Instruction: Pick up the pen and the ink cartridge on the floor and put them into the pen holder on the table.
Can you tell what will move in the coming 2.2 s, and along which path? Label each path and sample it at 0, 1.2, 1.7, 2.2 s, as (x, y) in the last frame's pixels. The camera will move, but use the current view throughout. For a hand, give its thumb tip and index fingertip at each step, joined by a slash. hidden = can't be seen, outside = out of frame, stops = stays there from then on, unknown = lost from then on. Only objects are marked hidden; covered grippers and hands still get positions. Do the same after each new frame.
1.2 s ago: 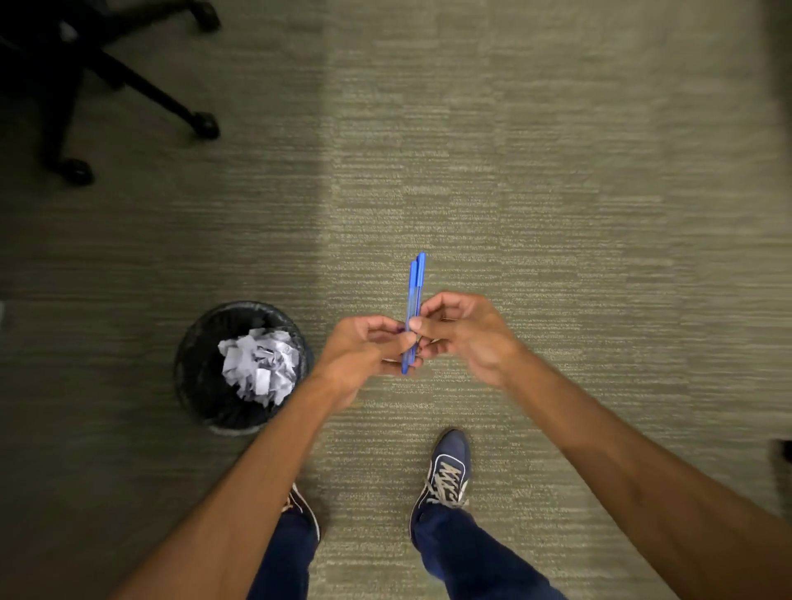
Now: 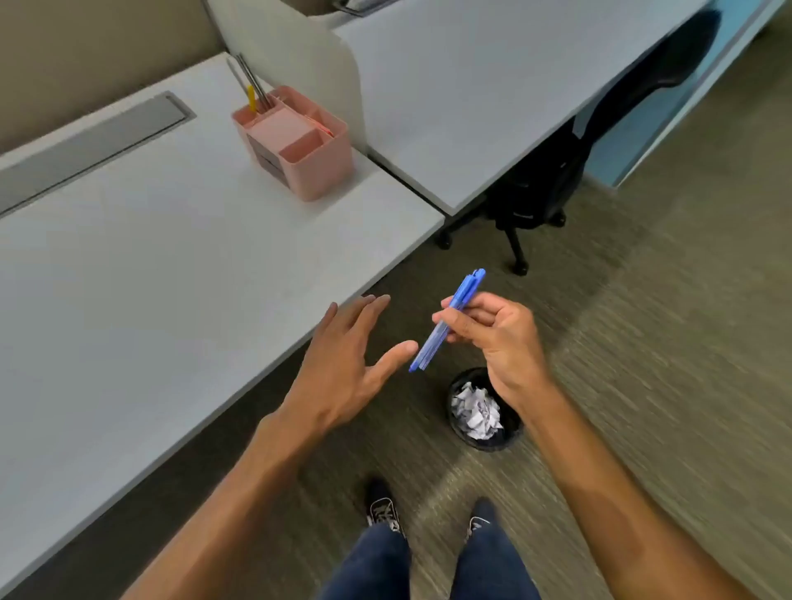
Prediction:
pair of blue pens: (448, 319) (224, 61) (235, 101) (225, 103)
left hand: (412, 341)/(387, 293) (228, 148)/(180, 123) (212, 144)/(168, 124) (173, 132)/(126, 115)
right hand: (443, 312)/(445, 304) (220, 64)/(222, 58) (226, 106)/(236, 102) (226, 93)/(229, 86)

